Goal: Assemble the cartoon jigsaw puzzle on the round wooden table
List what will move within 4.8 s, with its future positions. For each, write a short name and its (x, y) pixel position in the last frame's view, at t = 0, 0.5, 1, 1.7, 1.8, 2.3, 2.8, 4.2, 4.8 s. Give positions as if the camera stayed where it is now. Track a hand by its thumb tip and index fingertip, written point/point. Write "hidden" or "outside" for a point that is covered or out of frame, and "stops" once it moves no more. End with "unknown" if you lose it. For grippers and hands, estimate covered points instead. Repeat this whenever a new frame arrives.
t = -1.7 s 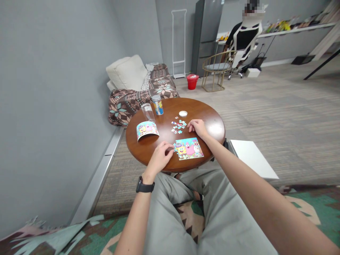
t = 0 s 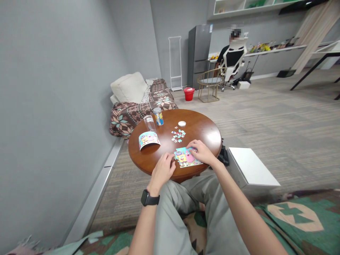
right hand: (190, 150)/(186, 150) (197, 144)/(193, 146) stops

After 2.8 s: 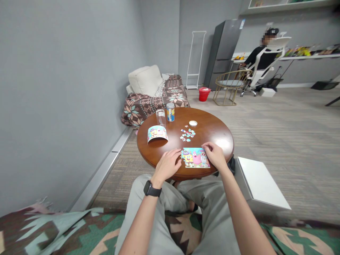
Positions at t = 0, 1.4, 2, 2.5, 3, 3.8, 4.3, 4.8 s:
left hand: (180, 160)/(183, 153) (179, 159)/(183, 152) (179, 159)/(183, 153) (179, 159)/(182, 149) (181, 161)/(185, 151) (187, 157)/(186, 149) (189, 135)/(188, 134) (186, 136)/(185, 133)
right hand: (205, 147)/(202, 148) (205, 147)/(200, 147) (206, 147)/(201, 147) (206, 147)/(201, 147) (205, 147)/(200, 147) (205, 147)/(201, 148) (205, 148)/(200, 149) (202, 142)/(200, 140)

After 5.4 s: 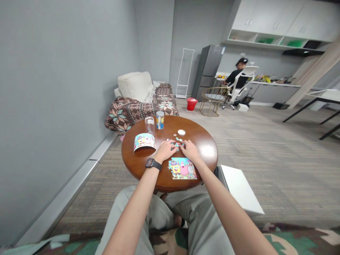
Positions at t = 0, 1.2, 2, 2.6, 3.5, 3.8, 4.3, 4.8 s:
left hand: (177, 148)/(178, 148) (176, 149)/(177, 145) (171, 146)/(173, 148) (173, 147)/(174, 147) (168, 145)/(172, 146) (171, 146)/(173, 146) stops

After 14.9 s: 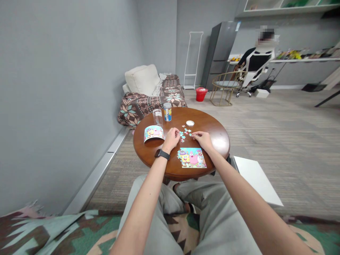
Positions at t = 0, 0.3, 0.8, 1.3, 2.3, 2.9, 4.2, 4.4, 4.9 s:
right hand: (192, 136)/(191, 135) (194, 135)/(190, 134) (193, 136)/(192, 135) (193, 135)/(192, 135) (196, 130)/(193, 134) (192, 133)/(192, 136) (193, 135)/(195, 135) stops

